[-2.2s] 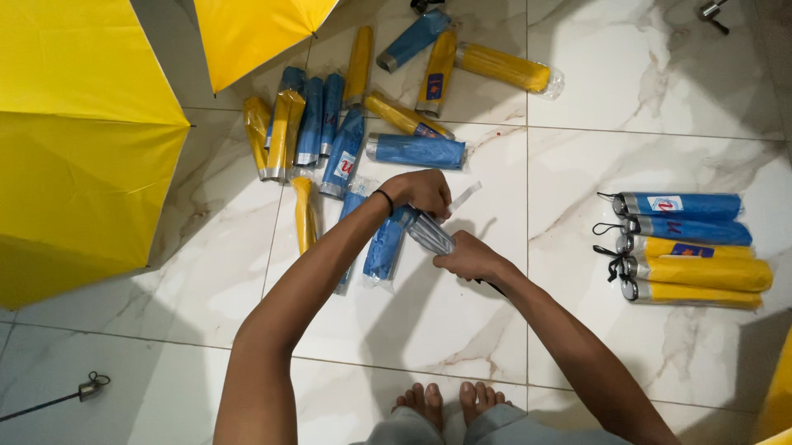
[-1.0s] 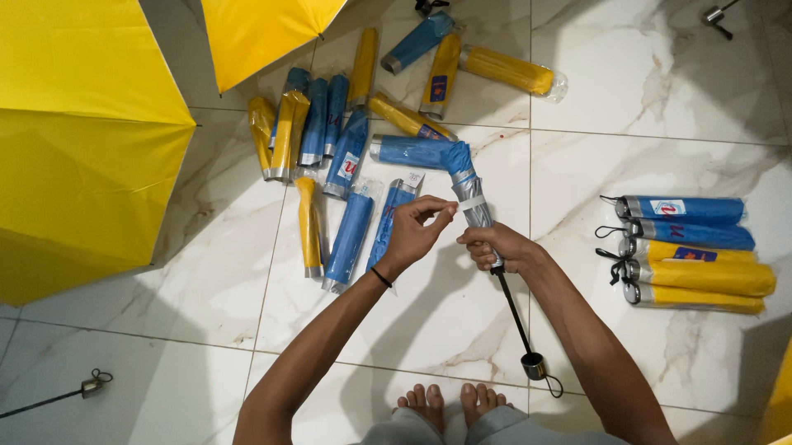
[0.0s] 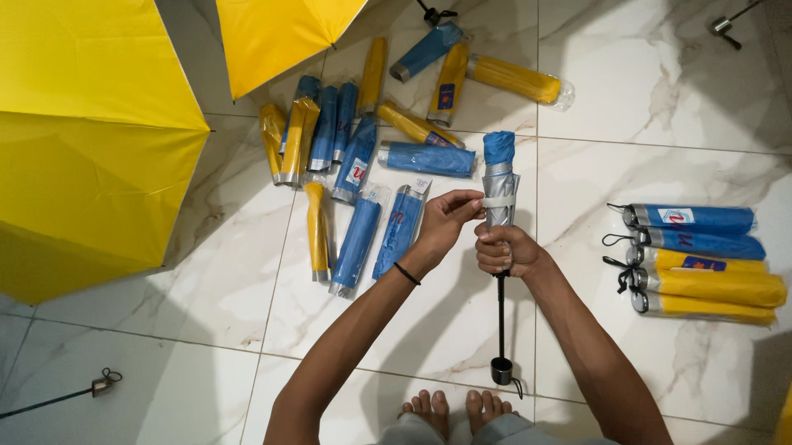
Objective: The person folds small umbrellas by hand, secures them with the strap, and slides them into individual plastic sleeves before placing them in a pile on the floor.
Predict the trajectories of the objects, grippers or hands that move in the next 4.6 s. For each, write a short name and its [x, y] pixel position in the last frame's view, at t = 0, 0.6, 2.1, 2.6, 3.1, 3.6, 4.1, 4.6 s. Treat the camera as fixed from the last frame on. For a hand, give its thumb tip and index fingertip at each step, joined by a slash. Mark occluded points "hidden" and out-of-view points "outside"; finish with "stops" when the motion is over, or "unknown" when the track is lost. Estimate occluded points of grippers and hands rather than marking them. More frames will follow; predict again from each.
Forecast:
blue and silver folding umbrella: [500, 204] [500, 206] [471, 223] [463, 230] [467, 219] [456, 204] [441, 209] [337, 185]
left hand: [479, 203]/[481, 194] [485, 205]/[484, 196] [415, 195]/[489, 180] [473, 248]/[493, 217] [456, 219]/[506, 177] [485, 214]/[456, 175] [455, 168]/[457, 189] [313, 151]/[323, 161]
right hand: [483, 238]/[501, 242] [483, 242]/[503, 244] [465, 268]/[482, 265] [463, 285]/[482, 281] [455, 268]/[478, 268] [437, 241]/[454, 245] [441, 269]/[447, 245] [522, 230]/[503, 215]

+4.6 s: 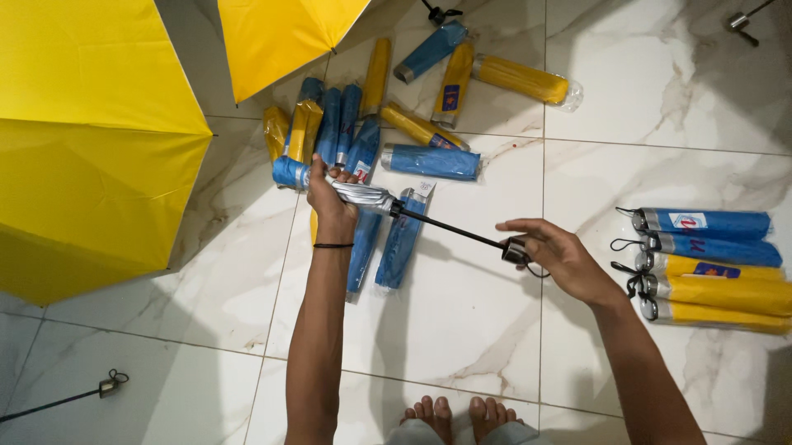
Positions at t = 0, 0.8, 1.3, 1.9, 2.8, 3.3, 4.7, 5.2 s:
blue and silver folding umbrella: [339, 190] [421, 217] [400, 208] [401, 213] [447, 231] [459, 231] [444, 241] [441, 245]
left hand: [315, 155]/[325, 166] [408, 182]/[409, 193] [375, 171]/[378, 184] [377, 171]/[388, 191] [454, 196]/[445, 201] [467, 204]/[459, 195] [434, 188]/[417, 186] [418, 190]/[411, 190]
right hand: [526, 238]/[507, 222] [485, 252]/[470, 179] [453, 248]/[460, 218] [468, 237]/[463, 223] [452, 264]/[463, 230] [459, 267]/[464, 262] [445, 277]/[457, 276] [445, 280]/[459, 278]

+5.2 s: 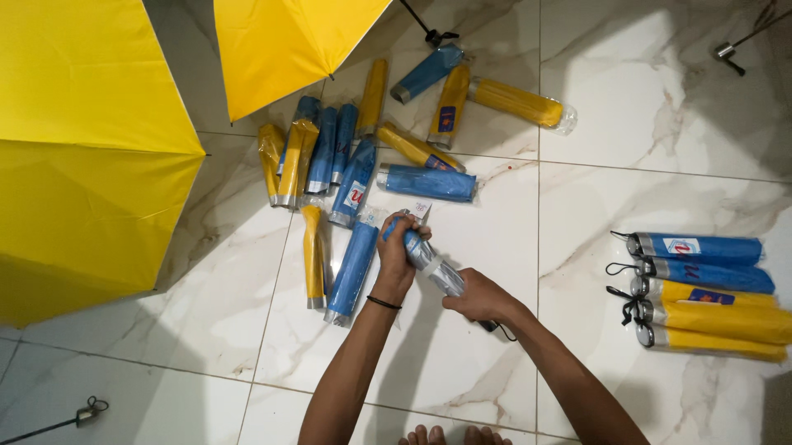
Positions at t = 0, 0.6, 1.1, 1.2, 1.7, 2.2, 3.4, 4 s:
blue and silver folding umbrella: [437, 269] [439, 273] [444, 275] [443, 274] [446, 269] [492, 244] [552, 265] [541, 266]
left hand: [413, 214]/[407, 214] [377, 215]/[400, 229] [387, 215]/[410, 234] [406, 215]/[413, 236] [385, 219]/[392, 214] [483, 258]/[476, 241] [475, 248]/[477, 238] [404, 269]/[387, 229]
right hand: [440, 306]/[454, 304] [450, 310]/[461, 307] [455, 311]/[467, 309] [454, 310]/[466, 308] [457, 302]/[462, 299] [488, 265]/[501, 265] [546, 271]/[578, 256] [420, 266]/[428, 247]

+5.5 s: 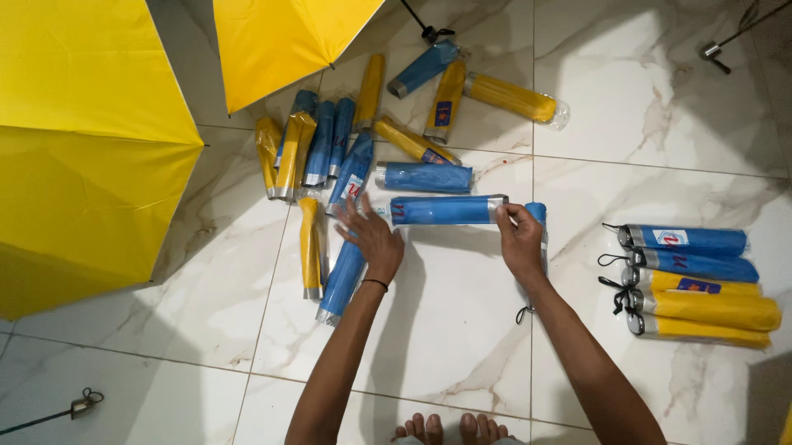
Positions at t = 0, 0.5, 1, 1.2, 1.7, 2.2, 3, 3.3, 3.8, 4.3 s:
blue umbrella sleeve with white tag: [448, 210] [423, 220] [419, 224] [419, 224] [412, 217] [421, 211] [435, 236] [428, 234] [434, 233] [417, 226]
left hand: [395, 233]/[364, 194] [424, 217]/[433, 209] [444, 214]/[432, 213] [447, 214]/[428, 214] [447, 212]/[436, 208] [459, 223]/[441, 215] [416, 205]/[442, 209] [416, 211]/[438, 208] [446, 216]/[450, 213] [421, 206]/[422, 203]
right hand: [501, 208]/[497, 209] [479, 235]/[466, 238] [447, 257]/[469, 235] [463, 251]/[475, 226] [470, 259]/[461, 237] [470, 252]/[459, 227] [462, 256]/[458, 238] [456, 263]/[462, 238] [443, 261]/[454, 238] [487, 248]/[508, 233]

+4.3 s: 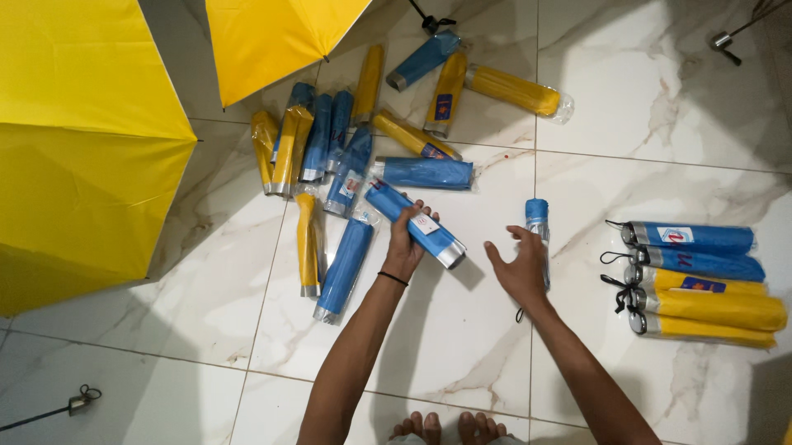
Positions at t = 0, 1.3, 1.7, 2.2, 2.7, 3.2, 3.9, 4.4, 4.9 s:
blue and silver folding umbrella: [540, 242] [486, 254] [484, 258] [480, 270] [480, 266] [482, 277] [471, 266] [453, 245] [455, 234]
blue umbrella sleeve with white tag: [416, 224] [398, 203] [398, 201] [398, 201] [402, 196] [412, 194] [405, 188] [398, 181] [395, 185]
left hand: [421, 202]/[422, 199] [393, 179]/[400, 179] [395, 181]/[394, 181] [397, 181]/[411, 180] [421, 190]/[427, 189] [430, 191]/[449, 197] [439, 195]/[437, 203] [431, 185]/[432, 194] [432, 184]/[434, 193]
right hand: [488, 245]/[509, 230] [479, 267]/[484, 240] [480, 267]/[482, 250] [474, 267]/[468, 263] [470, 262]/[466, 255] [479, 255]/[470, 259] [480, 269]/[465, 276] [480, 268]/[469, 278] [482, 277]/[493, 257]

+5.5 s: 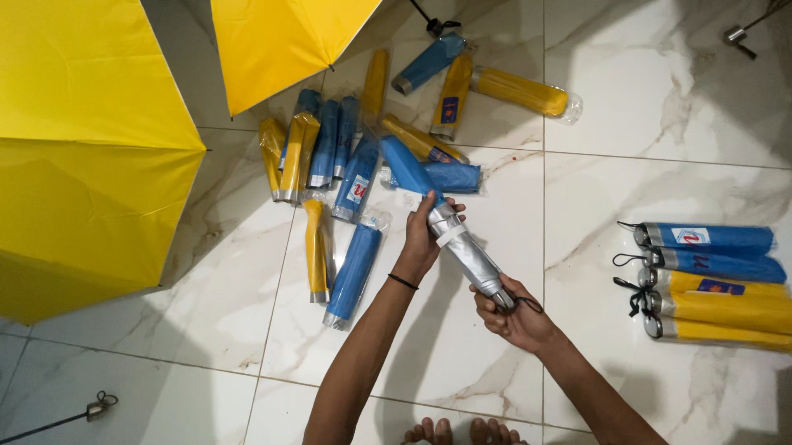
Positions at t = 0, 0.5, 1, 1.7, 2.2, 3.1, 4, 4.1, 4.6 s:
blue and silver folding umbrella: [463, 247] [459, 239] [464, 228] [462, 236] [464, 240] [459, 229] [463, 216] [465, 216] [474, 213]
blue umbrella sleeve with white tag: [416, 180] [397, 177] [397, 174] [376, 189] [394, 181] [404, 178] [435, 178] [440, 179] [460, 185]
left hand: [433, 190]/[452, 199] [427, 180]/[418, 189] [415, 179]/[411, 191] [423, 184]/[421, 193] [428, 184]/[436, 189] [441, 185]/[450, 196] [473, 195]/[474, 206] [476, 194]/[477, 206] [497, 207]/[491, 214]
right hand: [503, 274]/[475, 291] [489, 278]/[488, 277] [499, 263]/[496, 256] [497, 270]/[496, 253] [506, 252]/[490, 276] [515, 248]/[485, 279] [489, 264]/[503, 244] [486, 268]/[495, 254] [504, 246]/[489, 259]

